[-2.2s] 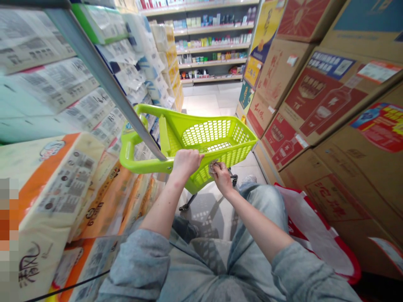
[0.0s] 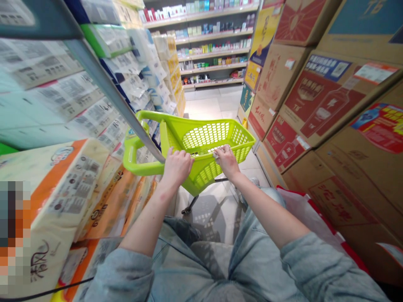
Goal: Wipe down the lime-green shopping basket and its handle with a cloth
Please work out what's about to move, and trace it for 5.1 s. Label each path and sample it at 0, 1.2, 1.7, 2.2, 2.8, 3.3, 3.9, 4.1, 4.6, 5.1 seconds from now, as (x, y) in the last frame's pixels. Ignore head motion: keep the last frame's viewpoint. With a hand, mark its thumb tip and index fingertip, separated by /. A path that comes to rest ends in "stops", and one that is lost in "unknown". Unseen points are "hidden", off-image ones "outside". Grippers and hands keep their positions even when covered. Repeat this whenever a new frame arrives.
small grey-white cloth: (218, 153) (230, 154) (228, 153) (188, 164) (217, 158) (198, 174) (200, 164) (215, 159) (200, 176) (190, 158)
left hand: (195, 160)/(191, 161) (187, 161)/(190, 157) (166, 163)/(156, 153) (170, 162)/(163, 150) (170, 162)/(165, 151) (171, 162)/(166, 151) (172, 162)/(167, 150) (173, 161)/(168, 149) (177, 161)/(170, 149) (176, 161)/(172, 148)
right hand: (215, 154)/(213, 153) (233, 155)/(228, 151) (230, 155)/(227, 152) (190, 168)/(183, 163) (218, 159)/(214, 155) (201, 173)/(196, 171) (203, 164)/(199, 164) (216, 160)/(213, 158) (201, 178)/(198, 176) (194, 158)/(186, 150)

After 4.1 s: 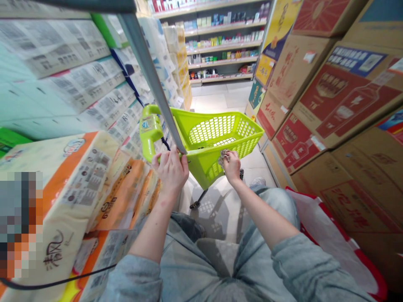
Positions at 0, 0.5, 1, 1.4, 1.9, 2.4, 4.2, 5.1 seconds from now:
lime-green shopping cart: (207, 143) (208, 141) (208, 142) (207, 143) (207, 143) (206, 143) (213, 135) (207, 135)
small grey-white cloth: (224, 157) (208, 173) (201, 154) (226, 145) (204, 150) (206, 155) (212, 182) (214, 149)
left hand: (184, 157)/(179, 145) (187, 157)/(181, 145) (187, 157)/(182, 143) (181, 156)/(181, 145) (181, 155)/(183, 141) (179, 150)/(180, 150) (196, 149)/(197, 148) (198, 146)/(202, 134)
right hand: (225, 157)/(222, 155) (209, 175)/(206, 173) (205, 155)/(196, 146) (229, 147)/(223, 141) (207, 151)/(199, 144) (207, 162)/(206, 146) (208, 178)/(207, 179) (209, 146)/(208, 145)

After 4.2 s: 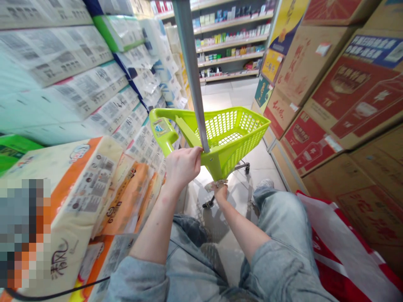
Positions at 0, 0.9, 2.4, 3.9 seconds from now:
small grey-white cloth: (217, 185) (219, 154) (237, 79) (231, 157)
left hand: (199, 154)/(201, 153) (202, 152)/(206, 138) (210, 155)/(213, 153) (210, 147)/(215, 140)
right hand: (213, 181)/(212, 183) (214, 151)/(213, 150) (234, 40)/(228, 73) (233, 162)/(225, 153)

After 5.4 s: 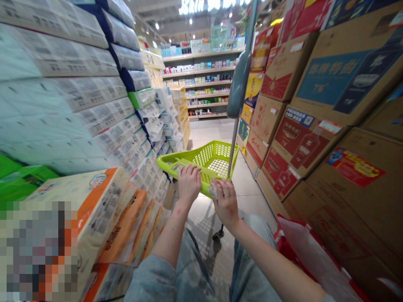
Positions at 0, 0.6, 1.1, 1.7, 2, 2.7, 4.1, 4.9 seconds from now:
small grey-white cloth: (214, 190) (223, 181) (224, 189) (229, 175) (237, 174) (228, 170) (215, 170) (210, 169)
left hand: (200, 173)/(202, 171) (209, 175)/(209, 170) (211, 172)/(211, 171) (219, 178)/(217, 177) (225, 186)/(223, 188) (207, 171)/(203, 173) (201, 173)/(197, 182) (200, 170)/(197, 173)
right hand: (214, 193)/(212, 181) (224, 179)/(221, 182) (222, 193)/(220, 180) (230, 173)/(229, 175) (239, 170)/(235, 173) (227, 170)/(229, 166) (214, 167)/(217, 168) (209, 167)/(211, 170)

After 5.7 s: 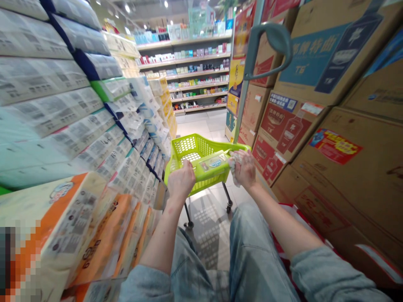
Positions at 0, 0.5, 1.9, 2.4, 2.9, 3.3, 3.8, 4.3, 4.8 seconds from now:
small grey-white cloth: (234, 166) (225, 163) (208, 171) (196, 163) (222, 163) (209, 160) (218, 163) (232, 165) (204, 166)
left hand: (191, 166)/(187, 167) (192, 165)/(189, 167) (189, 165)/(186, 166) (192, 165)/(187, 164) (194, 167)/(191, 164) (195, 167)/(192, 164) (190, 171)/(188, 180) (197, 171)/(195, 180) (195, 167)/(197, 166)
right hand: (236, 162)/(232, 153) (219, 149)/(222, 155) (196, 158)/(201, 162) (193, 162)/(197, 163) (215, 147)/(217, 154) (209, 161)/(209, 155) (220, 159)/(216, 153) (232, 155)/(229, 148) (202, 166)/(204, 169)

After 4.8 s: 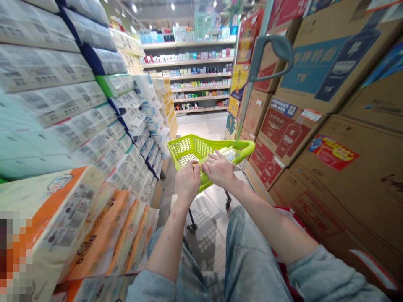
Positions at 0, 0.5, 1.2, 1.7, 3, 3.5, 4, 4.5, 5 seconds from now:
lime-green shopping cart: (202, 160) (201, 162) (200, 162) (200, 161) (202, 163) (201, 162) (201, 164) (199, 167) (199, 168)
small grey-white cloth: (205, 165) (204, 168) (199, 171) (202, 172) (211, 171) (210, 168) (223, 172) (221, 170) (224, 172)
left hand: (197, 165)/(198, 165) (183, 165)/(192, 168) (185, 166)/(193, 168) (189, 166)/(196, 166) (193, 161)/(204, 154) (195, 161)/(205, 153) (203, 168)/(205, 164) (213, 170)/(213, 167) (218, 174)/(216, 171)
right hand: (203, 165)/(205, 168) (200, 165)/(206, 170) (197, 166)/(201, 174) (204, 177)/(200, 165) (210, 164)/(214, 167) (208, 166)/(213, 168) (220, 163)/(226, 168) (218, 163)/(224, 165) (223, 166)/(226, 166)

